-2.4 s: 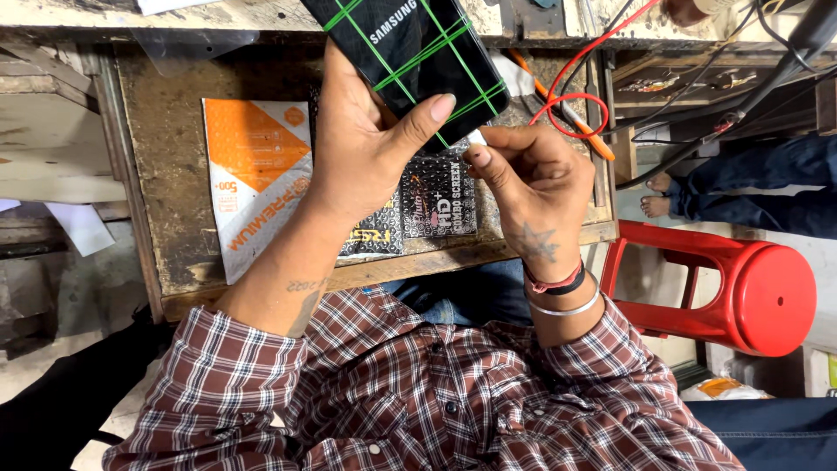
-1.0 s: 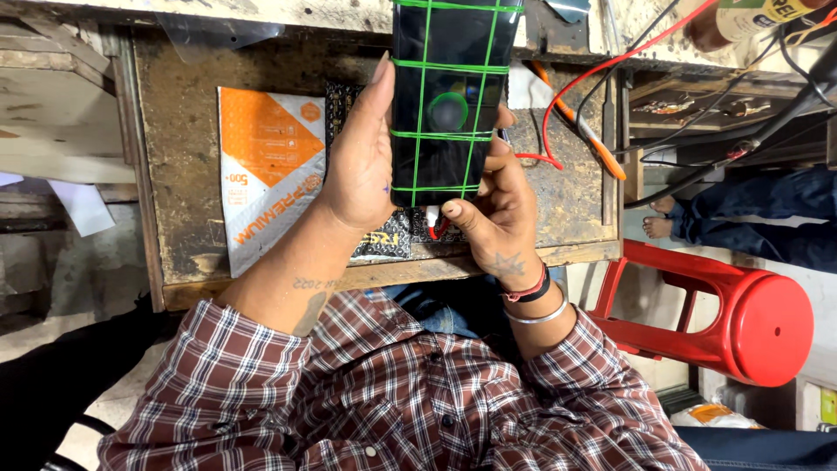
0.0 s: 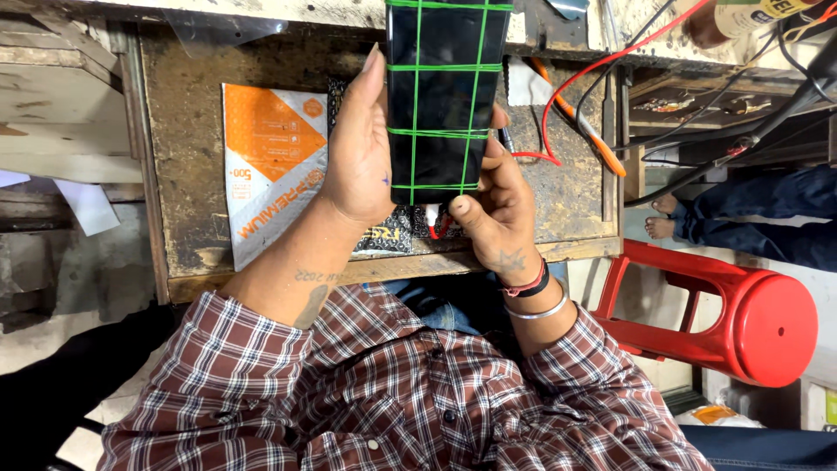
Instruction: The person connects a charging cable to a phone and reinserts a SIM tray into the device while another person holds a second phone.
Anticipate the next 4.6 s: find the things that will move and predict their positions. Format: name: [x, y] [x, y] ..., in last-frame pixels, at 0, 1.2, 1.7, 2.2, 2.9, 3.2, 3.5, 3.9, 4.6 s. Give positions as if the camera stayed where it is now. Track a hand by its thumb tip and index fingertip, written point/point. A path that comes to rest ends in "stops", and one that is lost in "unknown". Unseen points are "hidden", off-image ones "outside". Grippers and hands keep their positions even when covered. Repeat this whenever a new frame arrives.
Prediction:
black phone wrapped in green rubber bands: [442, 92] [471, 117] [465, 112] [468, 119] [463, 102] [479, 114] [479, 120] [480, 137] [433, 98]
left hand: [370, 58]/[469, 74] [409, 69]/[499, 90] [398, 67]/[485, 69] [406, 74]/[482, 76] [403, 70]/[493, 73] [431, 92]/[507, 86] [455, 119]/[509, 93] [467, 148]/[512, 110] [423, 155]/[437, 81]
right hand: [454, 200]/[463, 153] [533, 103]/[548, 96] [519, 143]/[528, 118] [504, 142]/[514, 132] [472, 187]/[460, 162] [504, 180]/[470, 152] [514, 187]/[475, 156] [520, 196]/[479, 167] unknown

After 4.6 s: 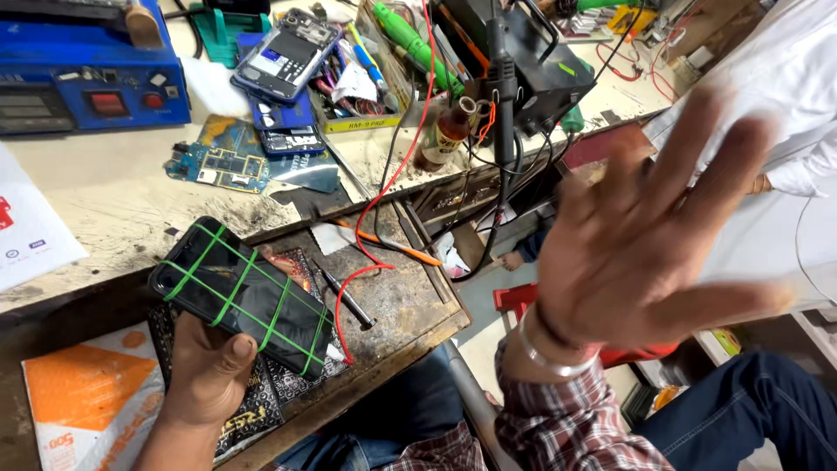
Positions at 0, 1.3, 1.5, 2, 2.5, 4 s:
black phone wrapped in green rubber bands: [245, 297] [267, 310] [270, 311] [274, 306] [304, 277] [252, 304]
left hand: [245, 345]/[250, 280] [258, 357]/[282, 271] [246, 357]/[286, 275] [231, 352]/[300, 280] [195, 323]/[278, 253] [181, 304]/[282, 262]
right hand: [766, 291]/[731, 115] [338, 355]/[317, 308] [344, 340]/[323, 328] [340, 345]/[309, 331] [355, 322]/[316, 313] [309, 358]/[288, 345]

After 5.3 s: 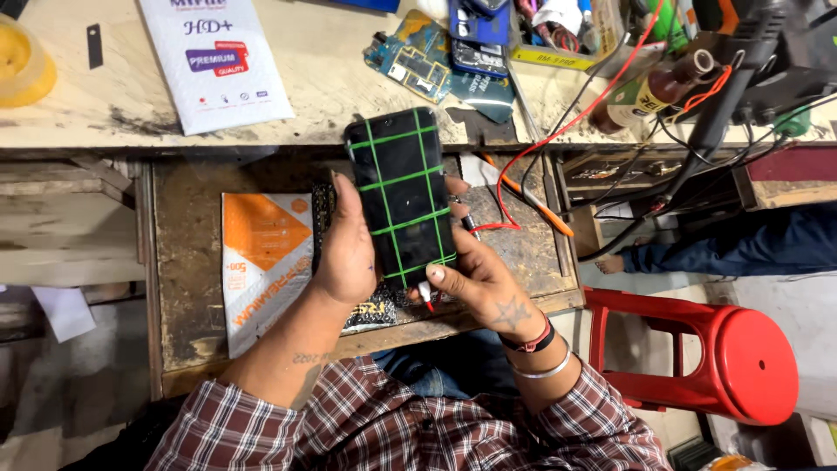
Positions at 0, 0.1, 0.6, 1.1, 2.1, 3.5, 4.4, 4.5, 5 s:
left hand: [328, 177]/[435, 162] [329, 176]/[435, 162] [329, 180]/[430, 167] [327, 176]/[430, 176] [337, 163]/[412, 155] [336, 155]/[413, 151] [338, 149]/[414, 159] [339, 150]/[414, 159] [344, 147]/[406, 149]
right hand: [432, 268]/[413, 240] [431, 269]/[413, 235] [425, 271]/[411, 235] [410, 285]/[410, 238] [414, 264]/[412, 230] [417, 243]/[416, 209] [415, 254]/[415, 217] [414, 253]/[415, 216] [414, 265]/[411, 227]

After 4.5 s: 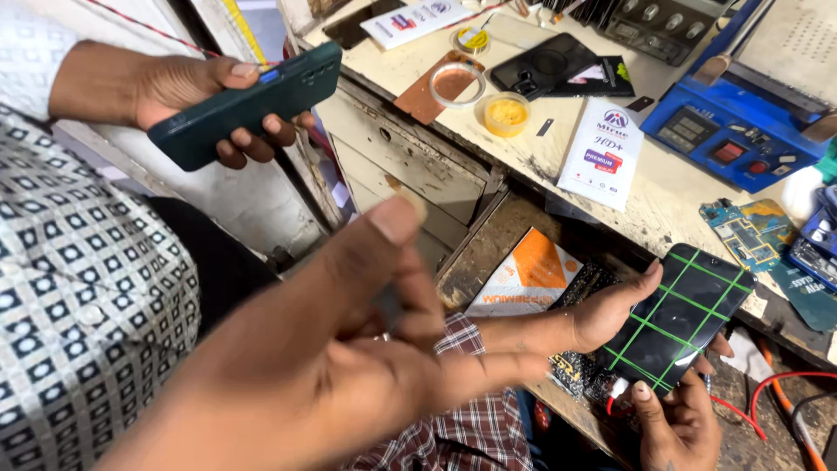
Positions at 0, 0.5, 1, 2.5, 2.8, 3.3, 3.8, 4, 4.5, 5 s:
black phone wrapped in green rubber bands: [676, 318] [678, 317] [675, 312] [675, 299] [667, 290] [666, 294] [678, 296] [682, 300] [678, 302] [690, 309]
left hand: [654, 261]/[711, 307] [652, 264]/[703, 300] [645, 261]/[713, 309] [653, 266]/[709, 301] [645, 256]/[693, 295] [651, 257]/[702, 296] [663, 263]/[706, 304] [665, 265]/[715, 302] [661, 267]/[709, 310] [682, 278]/[727, 321]
right hand: [641, 385]/[663, 359] [642, 388]/[659, 359] [635, 383]/[654, 356] [684, 398]/[715, 375] outside outside outside outside outside outside

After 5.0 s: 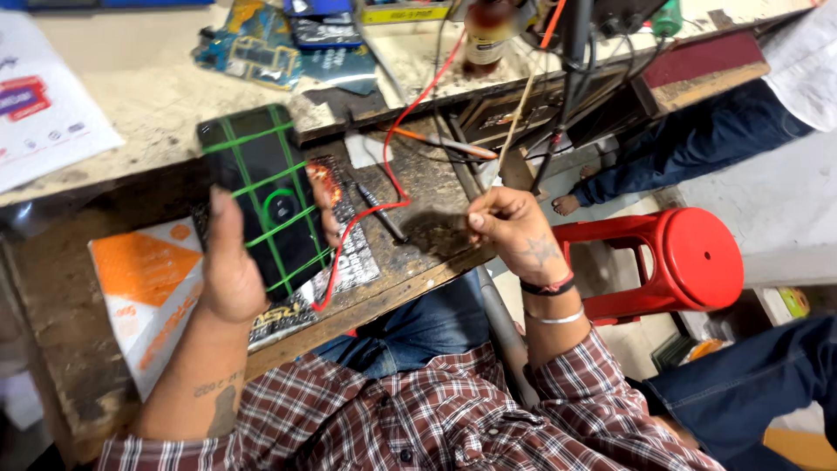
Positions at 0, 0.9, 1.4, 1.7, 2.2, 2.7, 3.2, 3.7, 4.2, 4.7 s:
black phone wrapped in green rubber bands: [265, 203] [337, 228] [330, 227] [328, 232] [328, 234] [332, 228] [335, 232] [330, 220] [328, 230] [329, 230]
brown bottle: [485, 31] [485, 31] [485, 31] [485, 31] [450, 251] [489, 166] [426, 17] [406, 11] stops
SIM ejector pin on a rubber-band tether: [497, 181] [482, 112] [496, 113] [503, 114] hidden hidden hidden hidden [542, 71] [547, 30]
left hand: [215, 193]/[305, 173] [335, 211]/[367, 218] [323, 193]/[359, 228] [322, 191]/[358, 227] [321, 194]/[357, 225] [324, 197]/[361, 231] [329, 198]/[365, 230] [320, 193]/[357, 225] [317, 197]/[354, 219] [321, 192]/[358, 230]
right hand: [475, 217]/[472, 211] [442, 131]/[447, 128] [445, 111]/[445, 103] [482, 143]/[489, 138] [475, 245]/[441, 208] [466, 210]/[471, 149] [406, 30]/outside [595, 123]/[662, 67] [547, 79]/[555, 72] [532, 34]/[545, 41]

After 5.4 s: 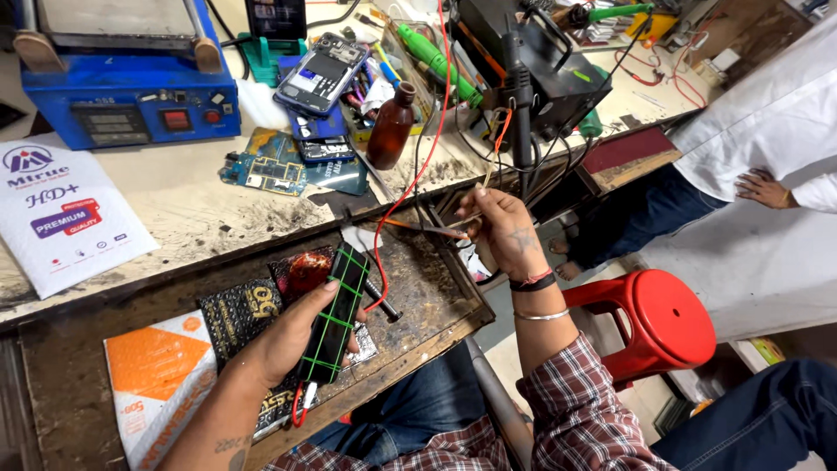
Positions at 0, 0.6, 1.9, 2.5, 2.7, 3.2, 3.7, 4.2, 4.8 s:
black phone wrapped in green rubber bands: [335, 314] [342, 314] [347, 344] [349, 339] [344, 340] [342, 346] [345, 342] [337, 349] [335, 342]
SIM ejector pin on a rubber-band tether: [485, 183] [470, 224] [430, 252] [404, 273] [414, 268] [438, 267] [456, 266] [486, 246] [482, 237]
left hand: [329, 283]/[359, 300] [335, 283]/[366, 303] [360, 323]/[373, 334] [363, 334]/[375, 313] [360, 334]/[372, 312] [351, 336]/[362, 333] [353, 333]/[367, 330] [349, 336]/[361, 340] [346, 329]/[358, 330]
right hand: [481, 189]/[466, 202] [460, 233]/[454, 235] [410, 275]/[413, 270] [384, 286]/[389, 281] [394, 281]/[398, 277] [425, 298]/[423, 292] [442, 293]/[442, 288] [476, 269]/[473, 262] [479, 260]/[473, 255]

